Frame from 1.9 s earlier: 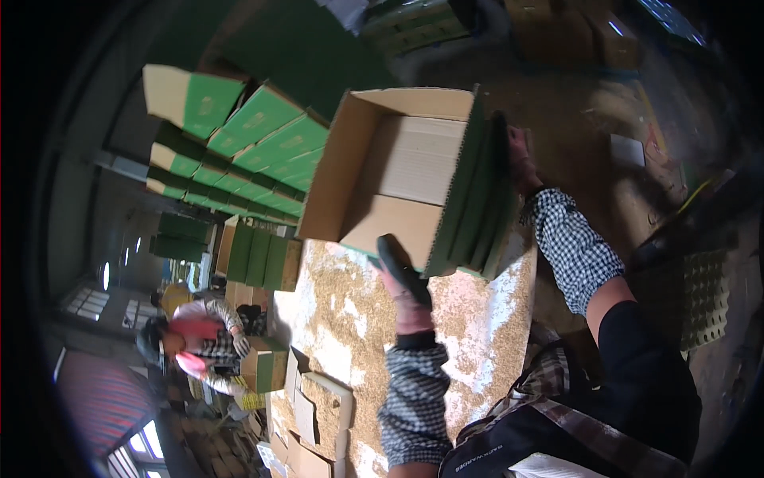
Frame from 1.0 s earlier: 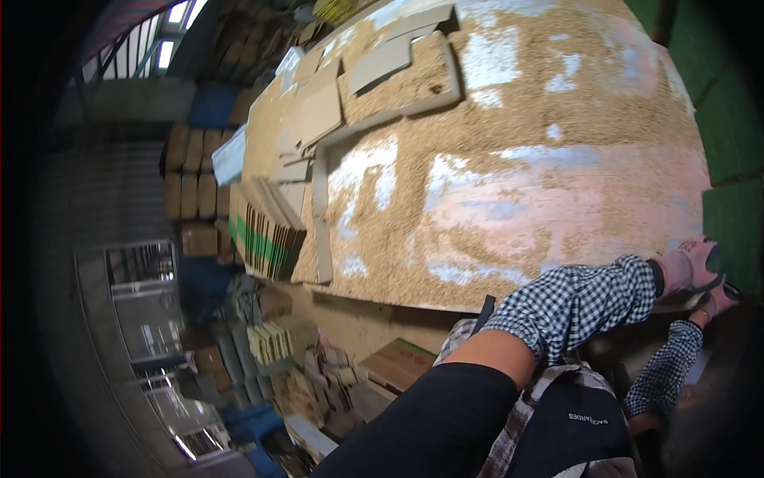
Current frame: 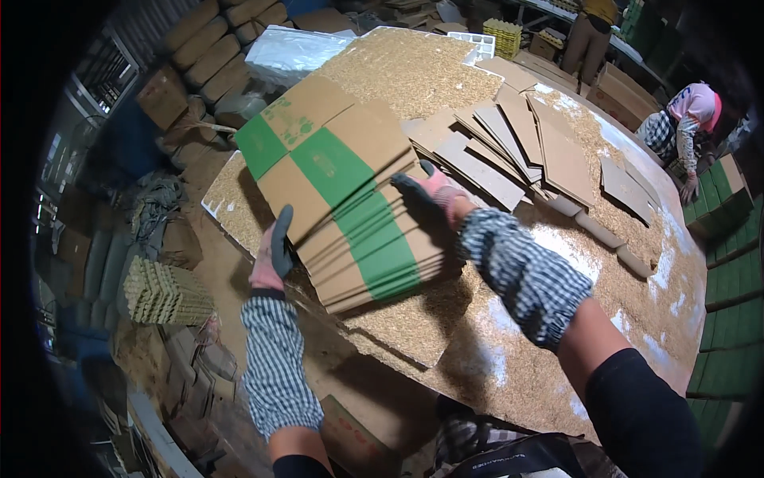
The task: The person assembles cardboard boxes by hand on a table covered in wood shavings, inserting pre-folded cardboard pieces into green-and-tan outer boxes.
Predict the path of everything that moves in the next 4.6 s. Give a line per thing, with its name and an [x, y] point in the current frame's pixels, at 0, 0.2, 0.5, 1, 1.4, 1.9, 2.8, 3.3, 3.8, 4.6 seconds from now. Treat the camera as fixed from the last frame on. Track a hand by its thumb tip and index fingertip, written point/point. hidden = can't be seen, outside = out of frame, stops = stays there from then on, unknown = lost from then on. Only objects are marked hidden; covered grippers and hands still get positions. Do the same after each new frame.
stack of flattened green-and-tan boxes: [340, 197] [354, 218] [379, 248] [622, 296] [642, 349] [638, 377] [574, 366] stops
green-and-tan cardboard box: hidden hidden hidden hidden hidden hidden [708, 385] [671, 382] [679, 385] [664, 366]
left hand: [297, 226]/[298, 207] [310, 257]/[321, 244] [334, 293]/[350, 278] [628, 405]/[588, 396] [652, 422]/[651, 410] [621, 412]/[630, 385] [701, 382]/[709, 361] [668, 354]/[667, 324] [678, 415]/[686, 406] [391, 332]/[363, 343]
right hand: [407, 176]/[424, 171] [439, 212]/[441, 205] [475, 253]/[460, 240] [674, 303]/[668, 296] [685, 349]/[682, 339] [695, 370]/[699, 360] [730, 365]/[736, 337] [676, 409]/[701, 370] [693, 392]/[696, 379] [698, 378]/[700, 361]

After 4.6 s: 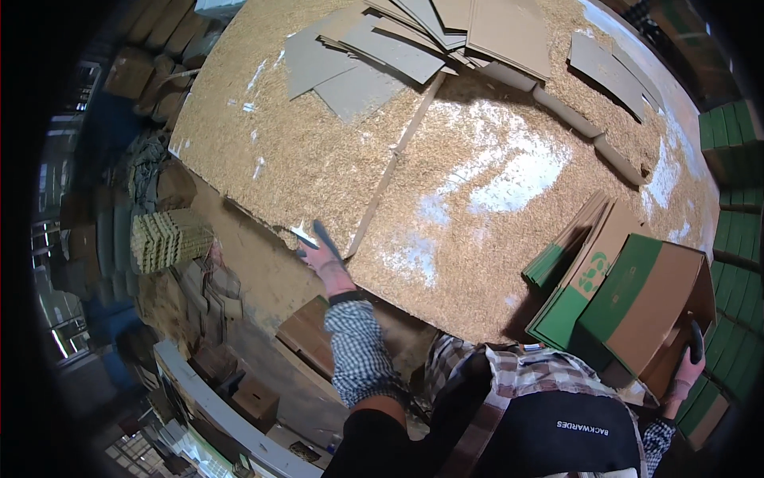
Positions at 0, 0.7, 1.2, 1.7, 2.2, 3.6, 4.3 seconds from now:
green-and-tan cardboard box: [645, 311] [652, 336] [651, 364] [663, 348] [688, 359] [659, 347] [722, 413]
white foam tray with shavings: [340, 191] [604, 225] [642, 306] [649, 344] [649, 344] hidden hidden
cardboard insert sheet: [510, 33] [510, 33] [510, 33] [506, 30] [696, 153] [653, 336] [712, 434]
left hand: [303, 234]/[282, 248] [563, 321]/[585, 261] [639, 323]/[638, 287] [535, 113]/[545, 86] [646, 141]/[659, 122] [661, 322]/[674, 302] [708, 405]/[722, 392]
right hand: [687, 343]/[693, 321] [676, 327]/[696, 296] [667, 368]/[705, 308] [681, 362]/[694, 334] unknown

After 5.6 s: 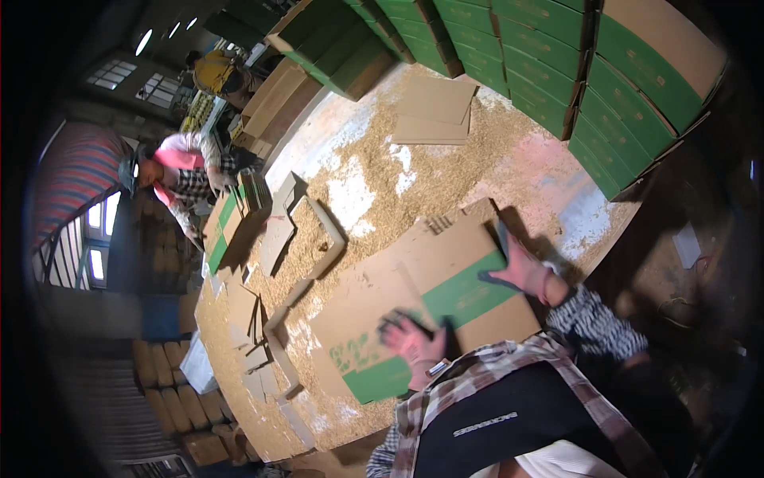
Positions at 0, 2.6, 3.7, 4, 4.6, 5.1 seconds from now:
green-and-tan cardboard box: [418, 301] [393, 303] [375, 298] [391, 290] [357, 333] [363, 265]
white foam tray with shavings: hidden [305, 369] [406, 299] [406, 299] hidden hidden
cardboard insert sheet: hidden [350, 367] [337, 371] [296, 370] [357, 332] [384, 259]
cardboard insert sheet: hidden hidden hidden [347, 363] [285, 354] [285, 354]
left hand: [419, 329]/[396, 310] [299, 399]/[305, 389] [357, 371]/[338, 388] [310, 389]/[310, 388] [347, 356]/[348, 333] [318, 293]/[321, 272]
right hand: [494, 256]/[502, 220] [445, 264]/[424, 242] [447, 261]/[416, 223] [451, 253]/[443, 210] [411, 269]/[397, 225] [414, 266]/[416, 210]

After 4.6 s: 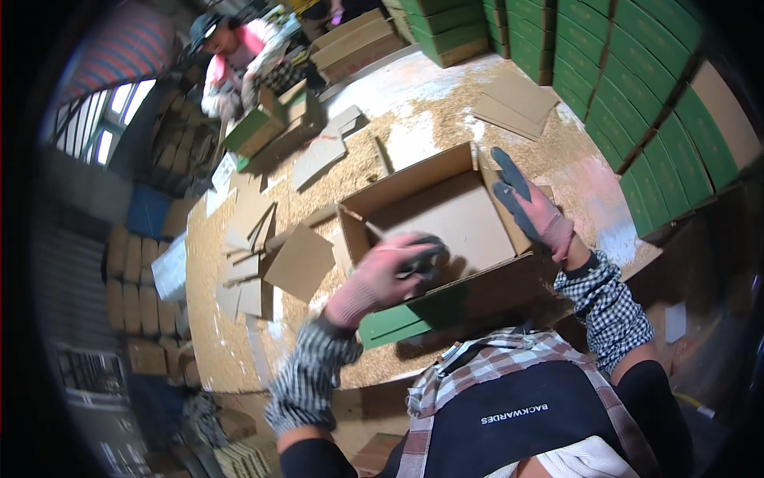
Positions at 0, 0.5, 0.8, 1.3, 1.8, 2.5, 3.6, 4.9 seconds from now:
green-and-tan cardboard box: [436, 239] [460, 180] [659, 35] [738, 111] stops
cardboard insert sheet: [444, 233] [479, 184] [660, 30] hidden hidden hidden hidden hidden
green-and-tan cardboard box: hidden hidden hidden hidden [490, 213] [446, 245] [425, 291] [424, 257]
left hand: [406, 266]/[419, 240] [388, 198]/[392, 183] [593, 50]/[552, 15] [552, 145]/[554, 112] [394, 240]/[390, 195] [392, 311]/[414, 283] [356, 329]/[333, 302] [367, 291]/[351, 273]
right hand: [510, 196]/[506, 158] [511, 195]/[521, 154] unknown

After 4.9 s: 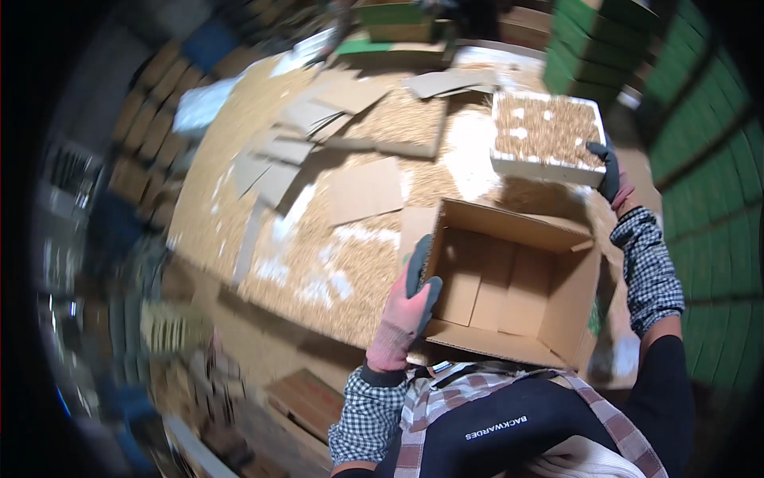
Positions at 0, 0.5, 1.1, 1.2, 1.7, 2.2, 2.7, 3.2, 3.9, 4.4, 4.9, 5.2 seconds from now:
stack of flattened green-and-tan boxes: [417, 233] [417, 233] [417, 233] [417, 233] [417, 233] [417, 233] [417, 233] [417, 233] [489, 279] [407, 272] stops
green-and-tan cardboard box: [511, 284] [540, 326] [534, 240] [540, 252] [669, 351] [655, 335] hidden hidden hidden hidden hidden hidden
white foam tray with shavings: [547, 137] [579, 246] [553, 262] [546, 266] hidden hidden hidden hidden hidden hidden hidden hidden
cardboard insert sheet: [365, 191] [365, 191] [363, 191] [354, 205] [560, 232] [537, 254] [683, 313] hidden hidden hidden hidden hidden
flat cardboard sheet: [626, 190] [626, 190] [626, 190] [626, 190] [626, 190] [626, 190] [626, 190] [626, 190] [626, 190] [626, 190] [627, 193] [569, 149]
flat cardboard sheet: [642, 184] [642, 184] [642, 184] [642, 184] [642, 184] [642, 184] [642, 184] [642, 184] [642, 184] [642, 184] [645, 184] [605, 147]
left hand: [433, 282]/[421, 248] [493, 235]/[503, 211] [361, 232]/[351, 203] [349, 243]/[343, 226] [506, 294]/[525, 277] [415, 182]/[416, 158] [590, 250]/[598, 244] unknown
right hand: [593, 143]/[581, 132] [618, 310]/[641, 276] [591, 284]/[608, 255] [580, 285]/[599, 264] [609, 261]/[626, 234] [637, 257]/[616, 223] [704, 369]/[721, 315] unknown

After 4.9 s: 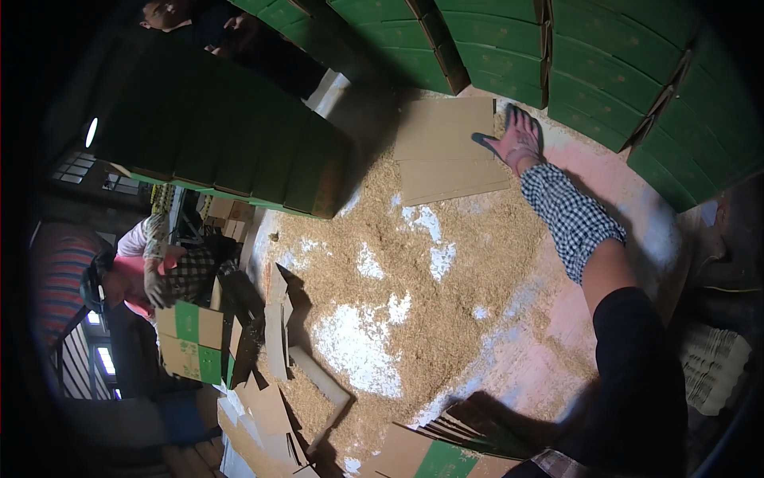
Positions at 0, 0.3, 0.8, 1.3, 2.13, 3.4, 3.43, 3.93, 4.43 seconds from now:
stack of flattened green-and-tan boxes: [448, 452] [448, 452] [445, 454] outside stops
flat cardboard sheet: [451, 173] [377, 232] [351, 298] [351, 298] [351, 298] [351, 298] [351, 298] [351, 298] hidden
flat cardboard sheet: [445, 129] [382, 177] [448, 136] stops
green-and-tan cardboard box: hidden hidden [445, 442] outside outside outside outside outside outside
right hand: [480, 139]/[513, 105] [404, 247]/[406, 206] [508, 266]/[505, 241] outside/[422, 461] outside outside/[446, 468] outside/[443, 472] [498, 468]/[458, 450] outside

